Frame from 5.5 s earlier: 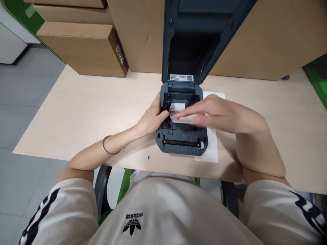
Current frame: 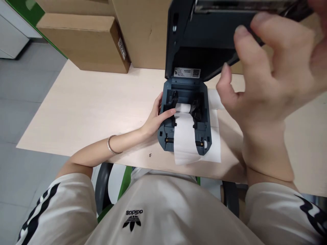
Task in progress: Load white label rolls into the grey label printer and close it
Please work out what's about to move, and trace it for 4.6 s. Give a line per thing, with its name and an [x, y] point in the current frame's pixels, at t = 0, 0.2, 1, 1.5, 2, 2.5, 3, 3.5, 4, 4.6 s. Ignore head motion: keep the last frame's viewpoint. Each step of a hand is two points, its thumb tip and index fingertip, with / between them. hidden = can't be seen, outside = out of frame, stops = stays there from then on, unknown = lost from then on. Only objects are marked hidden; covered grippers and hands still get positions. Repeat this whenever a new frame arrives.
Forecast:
small white label roll: [183, 108] [183, 108] [180, 111] [253, 101] [234, 103] [232, 100] stops
large white label roll: [215, 99] [215, 99] [215, 99] [215, 99] [215, 99] [215, 95] [229, 118] [183, 102] stops
left hand: [174, 109]/[167, 91] [176, 111]/[168, 91] [171, 113]/[172, 92] [169, 111]/[172, 90] [167, 113]/[167, 94] [165, 112]/[171, 94] [164, 112]/[167, 93] [164, 112]/[166, 93] [166, 112]/[167, 92] [162, 103]/[168, 91]

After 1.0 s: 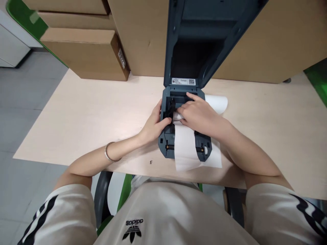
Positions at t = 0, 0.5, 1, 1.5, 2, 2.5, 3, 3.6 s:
small white label roll: [179, 116] [248, 106] [231, 108] stops
large white label roll: [217, 104] [217, 104] [217, 104] [212, 101] [227, 124] [181, 108] stops
left hand: [170, 120]/[170, 98] [168, 118]/[171, 97] [167, 119]/[165, 100] [164, 119]/[170, 100] [163, 119]/[166, 99] [164, 118]/[165, 99] [165, 118]/[166, 98] [161, 109]/[167, 97]
right hand: [182, 114]/[179, 116] [241, 106]/[231, 106] [227, 104]/[225, 100] [211, 111]/[203, 102] [227, 137]/[205, 111] [180, 116]/[173, 100] [170, 170]/[168, 138] [226, 58]/[210, 46]

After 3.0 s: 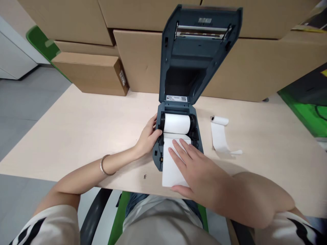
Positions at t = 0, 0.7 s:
left hand: [161, 131]/[162, 112] [157, 123]/[163, 112]
right hand: [166, 186]/[164, 150] [212, 81]/[199, 72]

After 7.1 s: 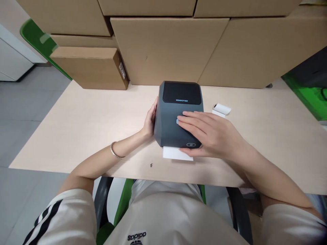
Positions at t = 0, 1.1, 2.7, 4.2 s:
grey label printer's hinged lid: [180, 114] [193, 32] stops
small white label roll: [222, 109] [222, 109] hidden [281, 92]
large white label roll: [178, 154] [178, 154] [226, 89] [204, 99]
right hand: [178, 142]/[178, 124] outside [222, 99]/[219, 88] [262, 94]/[249, 94]

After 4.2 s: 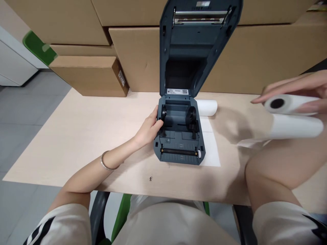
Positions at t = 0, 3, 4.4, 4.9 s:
grey label printer's hinged lid: [194, 44] [185, 122] [181, 126] [180, 126]
small white label roll: [291, 104] [179, 162] stops
left hand: [162, 122]/[166, 102] [147, 109]/[157, 101] [155, 112]/[160, 104] [155, 112]/[160, 106]
right hand: [271, 106]/[254, 103] [186, 101]/[175, 89] [193, 128]/[193, 136] [187, 131]/[188, 141]

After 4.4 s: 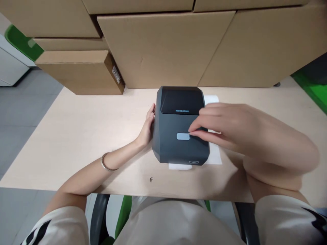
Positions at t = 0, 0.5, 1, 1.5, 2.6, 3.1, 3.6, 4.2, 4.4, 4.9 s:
grey label printer's hinged lid: [181, 126] [180, 125] [186, 91] [194, 43] [193, 37] stops
small white label roll: [180, 166] [180, 166] [180, 166] [180, 166] [202, 104] [228, 102] [219, 125] stops
large white label roll: [211, 100] [211, 100] [211, 100] [211, 100] [211, 100] [211, 100] [207, 105] [242, 111] [213, 112] [179, 112]
right hand: [194, 128]/[194, 135] [188, 131]/[188, 140] unknown

